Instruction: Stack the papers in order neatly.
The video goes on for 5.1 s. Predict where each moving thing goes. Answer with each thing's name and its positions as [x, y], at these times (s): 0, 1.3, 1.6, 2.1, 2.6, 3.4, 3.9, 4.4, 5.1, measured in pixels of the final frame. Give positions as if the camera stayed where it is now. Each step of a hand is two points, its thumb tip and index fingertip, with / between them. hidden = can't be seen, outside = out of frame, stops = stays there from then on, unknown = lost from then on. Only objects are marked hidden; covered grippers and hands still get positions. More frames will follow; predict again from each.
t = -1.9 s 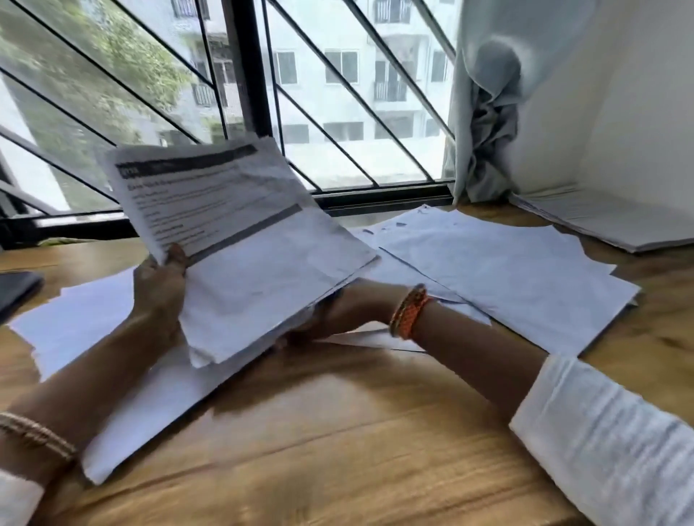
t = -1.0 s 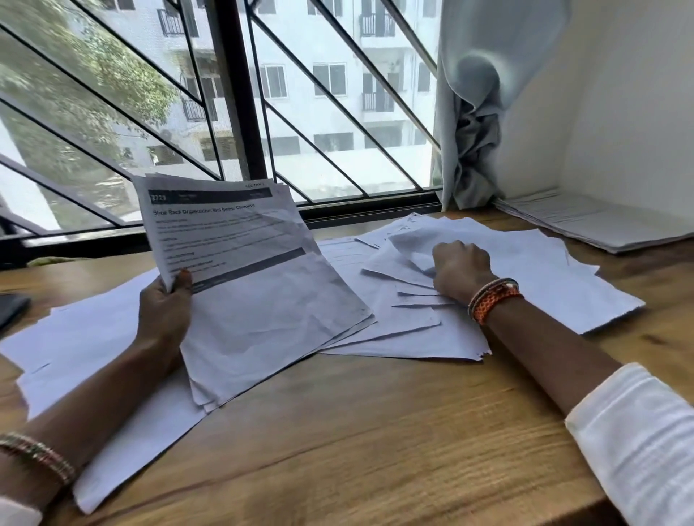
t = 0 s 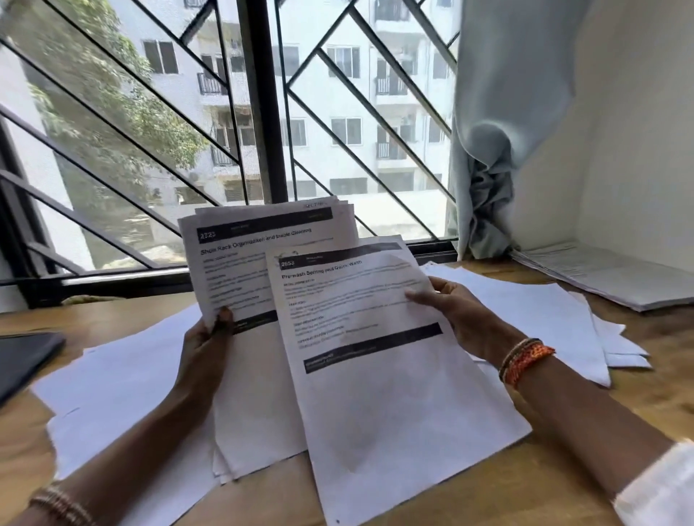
stack of printed papers: [260, 336] [263, 308] [276, 296] [299, 245] [312, 279] [282, 334] [230, 358] [226, 333] [264, 330]
printed sheet with dark bands: [385, 363] [438, 265] [412, 219] hidden hidden hidden hidden hidden hidden
printed sheet with dark bands: [526, 317] [526, 317] [526, 317] [526, 317] [526, 317] [428, 326] [339, 336] [330, 333] [369, 302]
left hand: [227, 306]/[243, 305] [188, 299]/[200, 293] [197, 278]/[220, 279] [233, 218]/[240, 214] [265, 296]/[276, 289] [238, 332]/[239, 322] [260, 339]/[262, 327] [249, 334]/[259, 324] [246, 328]/[250, 319]
right hand: [400, 293]/[397, 283] [481, 217]/[492, 157] [445, 199]/[463, 164] [398, 180]/[362, 193] [391, 259]/[394, 269] [398, 285]/[396, 297] [399, 256]/[380, 288] [379, 281]/[382, 279] [419, 262]/[423, 261]

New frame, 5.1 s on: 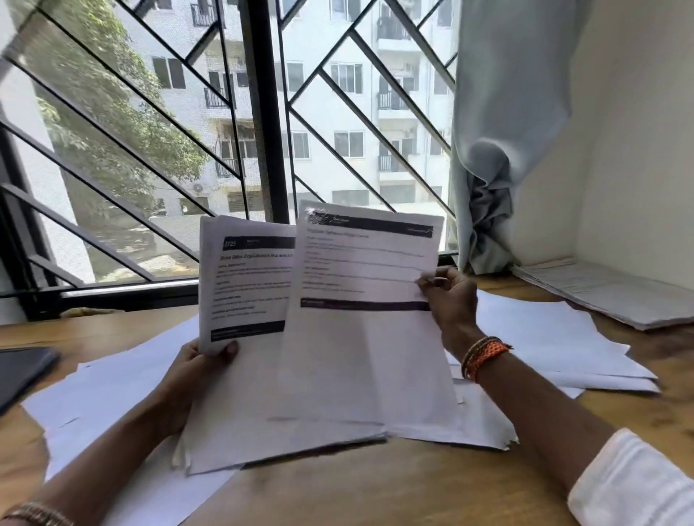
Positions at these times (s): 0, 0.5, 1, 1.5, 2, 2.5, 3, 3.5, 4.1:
stack of printed papers: [260, 347] [197, 253] [253, 316] [272, 349] [219, 385] [224, 269] [269, 306] [319, 319] [309, 269]
printed sheet with dark bands: [367, 320] [344, 228] [244, 431] [155, 471] hidden hidden hidden hidden hidden
printed sheet with pale header: [542, 336] [542, 336] [542, 336] [508, 334] [327, 330] [334, 371] [427, 295] [419, 309] [401, 194]
left hand: [243, 345]/[246, 336] [195, 295]/[212, 304] [213, 328]/[215, 322] [229, 354]/[230, 339] [218, 341]/[224, 335] [228, 346]/[242, 340] [224, 318]/[232, 309] [268, 324]/[277, 312] [254, 277]/[243, 247]
right hand: [417, 278]/[422, 277] [377, 224]/[368, 226] [305, 398]/[302, 373] [460, 356]/[454, 351] [345, 275]/[332, 261] [346, 303]/[341, 292] [444, 250]/[444, 238] [382, 254]/[379, 245] [366, 253]/[356, 233]

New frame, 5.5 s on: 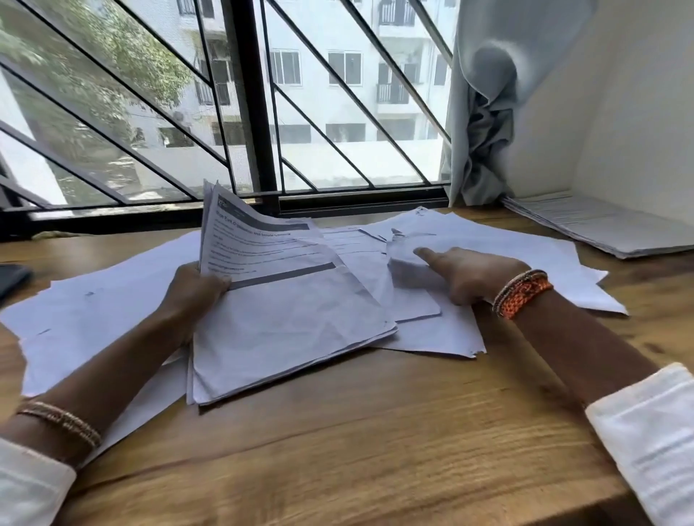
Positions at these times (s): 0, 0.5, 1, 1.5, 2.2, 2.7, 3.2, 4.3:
stack of printed papers: [282, 298] [269, 307] [249, 305] [245, 305] [313, 316] [313, 305] [313, 295] [281, 290]
printed sheet with dark bands: [499, 247] [390, 224] [369, 301] [368, 306] [173, 43] [139, 188] [116, 285] [116, 285]
printed sheet with pale header: hidden hidden [483, 218] [483, 218] [483, 218] [483, 218] [483, 218] [502, 248]
left hand: [226, 282]/[231, 269] [224, 281]/[231, 266] [226, 280]/[234, 265] [226, 277]/[232, 263] [264, 269]/[280, 260] unknown
right hand: [457, 290]/[416, 250] [371, 165]/[380, 98] [366, 244]/[359, 234] [361, 245]/[351, 233] [262, 62]/[231, 41] unknown

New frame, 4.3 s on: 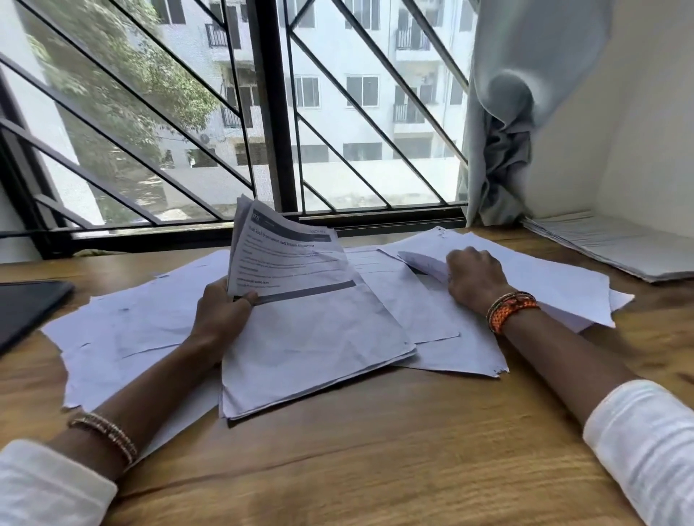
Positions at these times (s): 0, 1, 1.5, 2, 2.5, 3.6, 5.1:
stack of printed papers: [301, 309] [266, 313] [239, 204] [280, 255] [277, 301] [239, 314] [258, 258]
printed sheet with pale header: [520, 273] [383, 312] [426, 84] [192, 345] hidden hidden hidden
printed sheet with pale header: hidden [536, 271] [536, 271] [536, 271] [533, 280] [336, 306] [382, 225]
left hand: [254, 297]/[255, 281] [255, 283]/[259, 271] [215, 213]/[223, 208] [221, 246]/[223, 237] [230, 286]/[229, 271] [235, 285]/[236, 272] [212, 247]/[224, 234]
right hand: [457, 274]/[458, 266] [416, 273]/[414, 254] [481, 112]/[463, 97] [360, 274]/[356, 253] [445, 281]/[468, 264] [392, 239]/[381, 267] [325, 234]/[320, 250]

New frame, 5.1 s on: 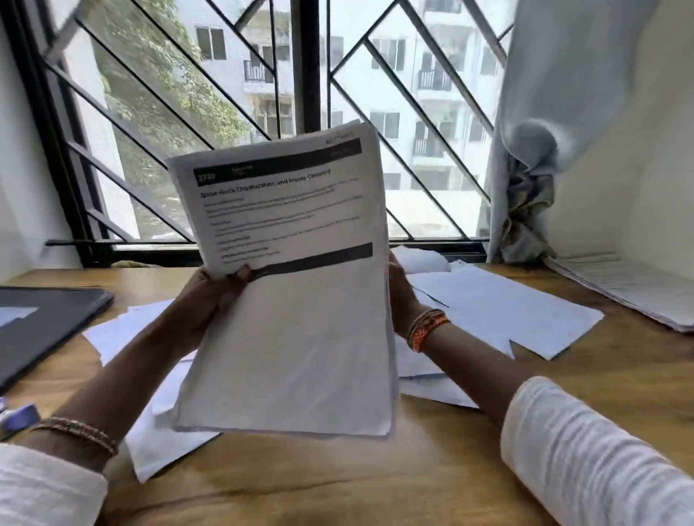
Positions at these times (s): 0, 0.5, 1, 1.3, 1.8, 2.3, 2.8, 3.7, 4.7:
stack of printed papers: [295, 282] [291, 319] [299, 325] [302, 323] [271, 331] [274, 344] [294, 306] [282, 326] [273, 313]
printed sheet with dark bands: [510, 306] [508, 296] [512, 293] [452, 255] [379, 324] [379, 322] [437, 235] hidden hidden
printed sheet with pale header: [418, 358] [418, 358] [418, 358] [418, 358] [418, 358] [418, 358] [418, 358] [403, 346] [400, 193]
left hand: [256, 270]/[264, 257] [249, 300]/[251, 286] [256, 308]/[260, 293] [256, 307]/[259, 294] [258, 299]/[265, 291] [265, 307]/[272, 297] [244, 290]/[245, 282] [235, 307]/[241, 294] [238, 297]/[235, 292]
right hand: [356, 263]/[348, 277] [446, 304]/[479, 306] [451, 297]/[463, 287] [457, 266]/[456, 253] [403, 294]/[390, 282] [400, 289]/[393, 275] [481, 209]/[475, 195] [429, 314]/[454, 315] [434, 260]/[447, 249]

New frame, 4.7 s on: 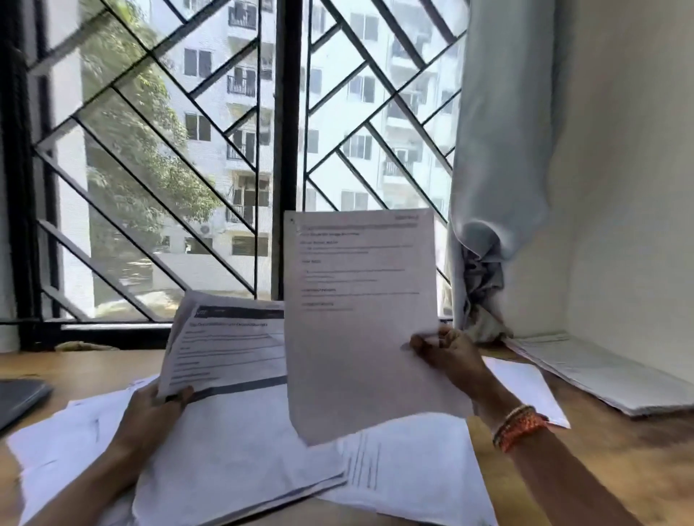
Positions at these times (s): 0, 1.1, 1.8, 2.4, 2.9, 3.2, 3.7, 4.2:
stack of printed papers: [236, 407] [245, 397] [208, 404] [214, 402] [211, 400] [223, 394] [307, 418] [337, 371]
printed sheet with pale header: [363, 320] [427, 316] hidden hidden hidden hidden hidden hidden
printed sheet with pale header and torn corner: [407, 466] [407, 466] [394, 469] [436, 356] [346, 414] [375, 393] [424, 388] hidden
left hand: [199, 390]/[196, 385] [194, 380]/[199, 366] [155, 392]/[151, 378] [160, 386]/[156, 373] [185, 377]/[185, 365] [187, 376]/[188, 363] [258, 395]/[267, 382] [272, 345]/[277, 333]
right hand: [400, 352]/[412, 340] [508, 347]/[482, 313] [357, 413]/[379, 397] [466, 311]/[461, 306] [390, 366]/[386, 363] [416, 349]/[410, 356] [440, 359]/[437, 370] [391, 330]/[370, 332]

